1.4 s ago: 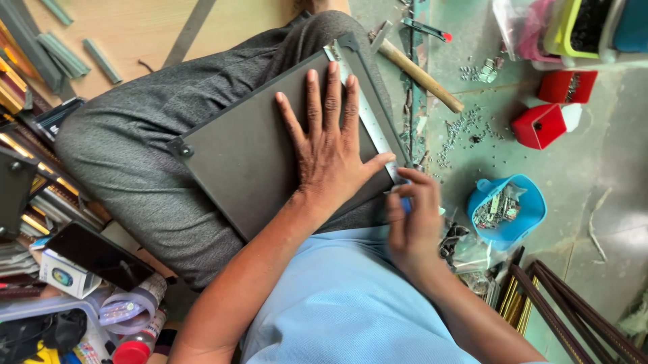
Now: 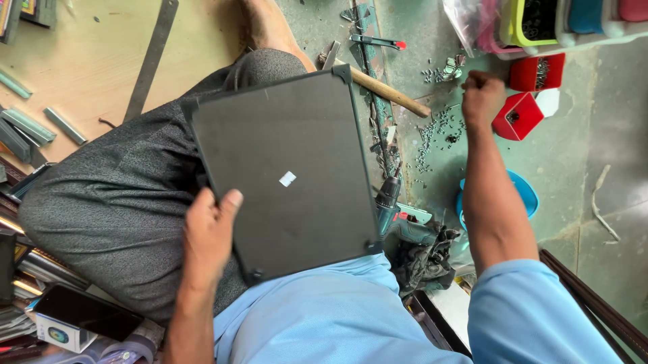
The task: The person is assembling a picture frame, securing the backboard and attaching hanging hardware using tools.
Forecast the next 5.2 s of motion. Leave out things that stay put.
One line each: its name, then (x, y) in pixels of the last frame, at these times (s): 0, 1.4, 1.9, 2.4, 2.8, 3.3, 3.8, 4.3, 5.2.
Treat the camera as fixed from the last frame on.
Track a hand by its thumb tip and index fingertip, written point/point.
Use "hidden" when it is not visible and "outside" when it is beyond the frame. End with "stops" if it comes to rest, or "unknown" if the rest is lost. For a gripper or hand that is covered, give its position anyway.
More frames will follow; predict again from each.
black picture frame: (283, 174) (269, 170) (282, 178) (289, 169) (286, 176) (267, 174) stops
metal D-ring hanger: hidden hidden hidden hidden hidden (430, 51) (268, 200) (255, 216) (273, 193)
left hand: (235, 191)/(232, 205) (235, 221)/(229, 214) (242, 213)/(233, 219) (246, 197)/(236, 210) (242, 205)/(227, 220) (213, 214)/(176, 201) (251, 223)/(241, 210) (236, 231)/(226, 233) (133, 263)/(119, 268)
right hand: (469, 77)/(468, 72) (453, 75)/(451, 76) (438, 71)/(438, 77) (434, 64)/(435, 66) (437, 52)/(438, 54) (430, 52)/(428, 55) (286, 199)/(283, 194) (274, 204)/(261, 201) (274, 192)/(275, 187)

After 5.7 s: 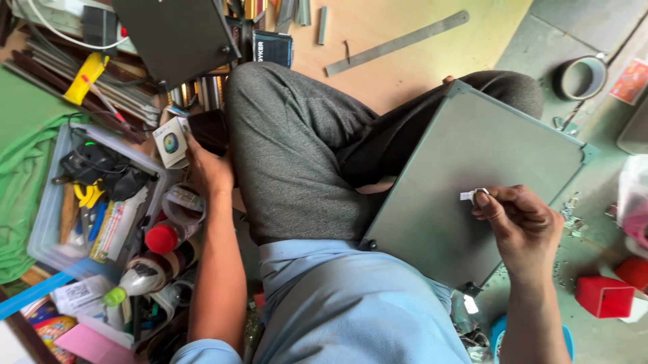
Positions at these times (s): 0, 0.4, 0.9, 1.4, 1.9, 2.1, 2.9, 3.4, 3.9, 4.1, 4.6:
metal D-ring hanger: (479, 195) (483, 197) (485, 194) (491, 192) (489, 192) (488, 192) (553, 169) (535, 117) (521, 117) stops
metal D-ring hanger: hidden hidden hidden hidden hidden hidden hidden (584, 139) (565, 140) (582, 132) hidden
black smartphone: (208, 131) (205, 133) (192, 138) (268, 183) (267, 182) (268, 183) (282, 199) stops
left hand: (234, 143)/(184, 131) (234, 140)/(184, 128) (219, 141)/(173, 132) (294, 189)/(245, 159) (290, 189)/(244, 160) (290, 188)/(244, 160) (308, 188)/(272, 159) (514, 118)/(519, 103) (519, 118)/(509, 107) (514, 117)/(506, 106) (513, 116)/(519, 109)
right hand: (481, 196)/(482, 195) (484, 196)/(484, 195) (487, 194)/(488, 193) (495, 189)/(494, 195) (491, 192)/(492, 197) (490, 191)/(491, 196) (559, 170)/(558, 171) (550, 119)/(551, 116) (529, 119)/(534, 117) (546, 114)/(549, 106) (567, 130)/(570, 116)

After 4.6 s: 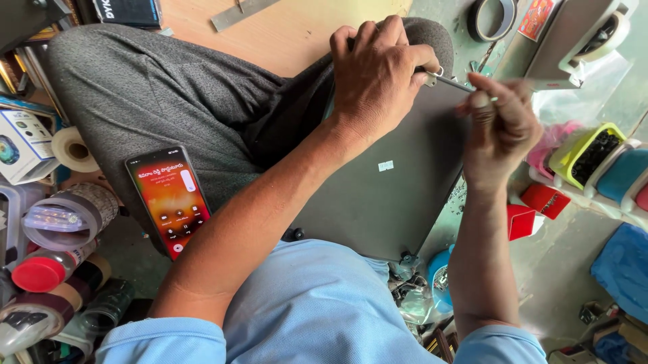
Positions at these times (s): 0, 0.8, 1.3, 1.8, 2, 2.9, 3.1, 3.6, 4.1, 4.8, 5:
metal D-ring hanger: (433, 76) (432, 75) (436, 74) hidden hidden (437, 91) (437, 89) (436, 84) (428, 83) (433, 86) (427, 85)
wooden-handled hammer: hidden hidden hidden hidden hidden (503, 123) (553, 146) (600, 166) (496, 133) hidden hidden
left hand: (424, 76)/(429, 68) (422, 75)/(423, 66) (427, 71)/(430, 66) (433, 72)/(434, 73) (435, 75)/(437, 74) (432, 86)/(433, 91) (435, 88)/(435, 88) (432, 86)/(433, 84) (424, 89)/(435, 73) (422, 86)/(431, 77) (417, 89)/(424, 76)
right hand: (475, 90)/(477, 75) (446, 79)/(451, 75) (447, 79)/(456, 65) (447, 73)/(451, 55) (476, 91)/(484, 71) (486, 138)/(490, 128) (543, 168)/(553, 146) (514, 170)/(521, 153) (485, 159)/(501, 143) (472, 125)/(480, 112) (436, 93)/(445, 87)

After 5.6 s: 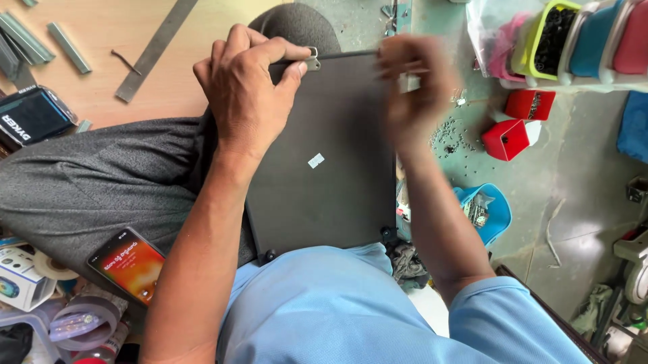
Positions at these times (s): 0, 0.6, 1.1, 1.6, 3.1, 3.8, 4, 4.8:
metal D-ring hanger: (312, 59) (316, 58) (312, 58) (311, 59) (295, 63) stops
metal D-ring hanger: (409, 83) (444, 93) (458, 97) (458, 97) hidden hidden hidden hidden
left hand: (304, 68)/(303, 54) (305, 69)/(307, 55) (300, 68)/(303, 55) (299, 69)/(301, 54) (291, 70)/(285, 60) (292, 70)/(285, 60) (290, 70)/(284, 62) (289, 69)/(284, 57)
right hand: (391, 47)/(392, 45) (453, 95)/(452, 91) (425, 144)/(437, 138) (425, 149)/(435, 147) (304, 72)/(308, 65) (304, 74)/(308, 65) (376, 59)/(376, 51) (410, 109)/(412, 97)

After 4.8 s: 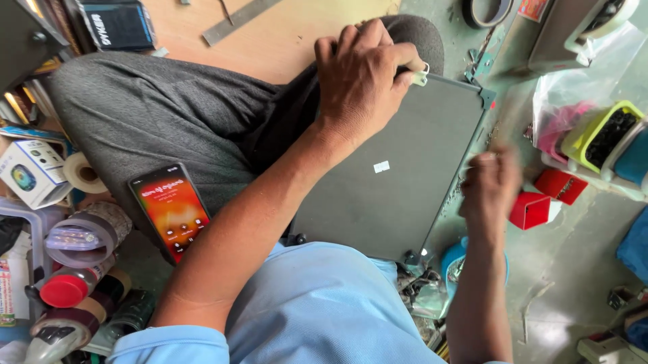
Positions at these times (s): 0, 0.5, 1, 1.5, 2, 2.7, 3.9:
metal D-ring hanger: (421, 75) (422, 73) (422, 75) (415, 73) (426, 78) (434, 83) (431, 84)
wooden-handled hammer: (498, 126) (466, 120) (585, 131) hidden hidden hidden hidden
cordless drill: hidden hidden hidden hidden hidden (560, 217) (524, 113)
left hand: (412, 77)/(416, 65) (410, 77)/(416, 66) (407, 80)/(414, 67) (405, 75)/(410, 67) (417, 79)/(422, 70) (423, 86)/(429, 77) (418, 75)/(424, 75)
right hand: (483, 155)/(488, 144) (513, 181)/(514, 153) (533, 179)/(560, 157) (448, 193)/(458, 179) (400, 253)/(409, 240) (509, 225)/(518, 207) (510, 153)/(515, 126)

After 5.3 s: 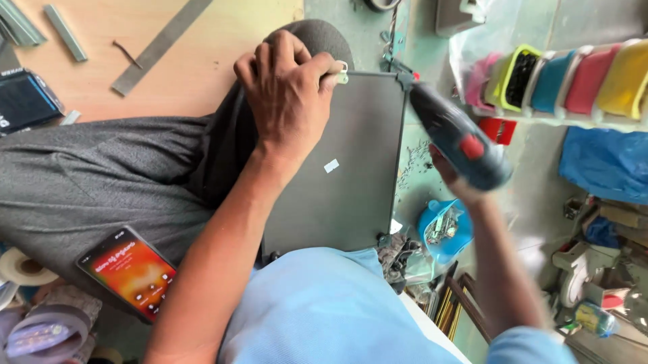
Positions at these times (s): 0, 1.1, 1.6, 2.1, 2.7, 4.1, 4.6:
wooden-handled hammer: hidden (398, 166) (398, 166) hidden hidden hidden (425, 116)
cordless drill: (461, 140) (400, 228) stops
left hand: (339, 78)/(334, 69) (341, 87)/(340, 70) (335, 100)/(334, 51) (334, 99)/(324, 65) (333, 93)/(328, 66) (335, 77)/(331, 75) (336, 81)/(333, 76)
right hand: (432, 153)/(441, 134) (415, 120)/(420, 117) (423, 102)/(427, 100) (369, 72)/(372, 68) (340, 80)/(344, 74) (377, 139)/(377, 129) (413, 128)/(413, 116)

